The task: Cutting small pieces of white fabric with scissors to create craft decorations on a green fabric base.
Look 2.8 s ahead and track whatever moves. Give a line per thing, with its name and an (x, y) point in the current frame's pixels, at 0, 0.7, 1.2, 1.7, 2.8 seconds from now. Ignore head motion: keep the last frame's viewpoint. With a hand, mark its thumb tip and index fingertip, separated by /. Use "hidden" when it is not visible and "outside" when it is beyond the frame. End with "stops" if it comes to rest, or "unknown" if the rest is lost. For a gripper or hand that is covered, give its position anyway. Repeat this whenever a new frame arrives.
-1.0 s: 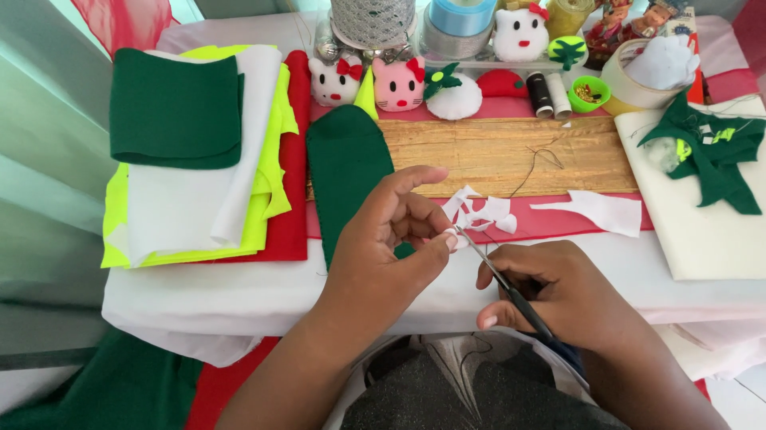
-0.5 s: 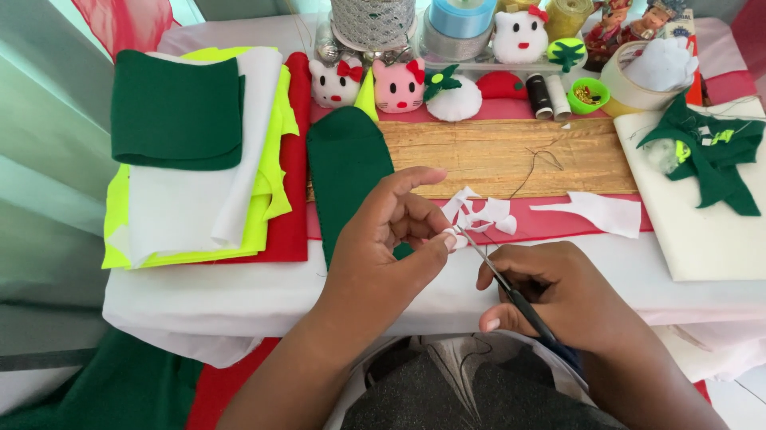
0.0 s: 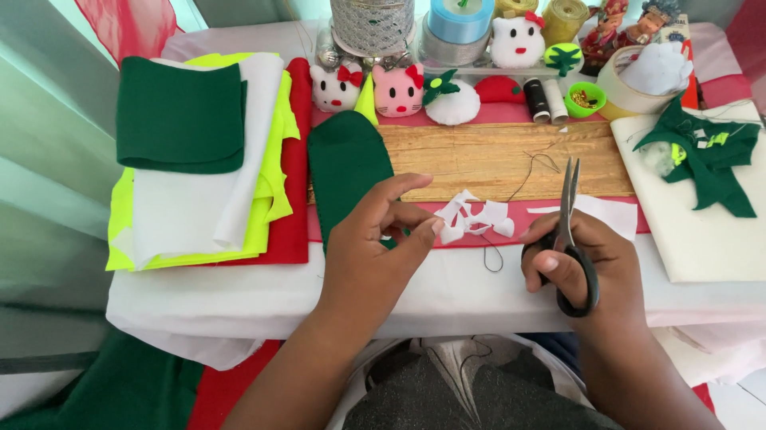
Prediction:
black-handled scissors: (566, 238) (553, 243) (549, 245) (549, 247) (549, 252)
small white fabric heart: (438, 226) (364, 243) (359, 242) (361, 245) hidden
left hand: (435, 224)/(428, 186) (349, 244)/(356, 201) (372, 276)/(364, 245) (359, 269)/(357, 241) (360, 236)/(373, 212)
right hand: (534, 251)/(532, 244) (520, 258)/(521, 248) (516, 263)/(517, 250) (513, 266)/(514, 256) (513, 272)/(512, 256)

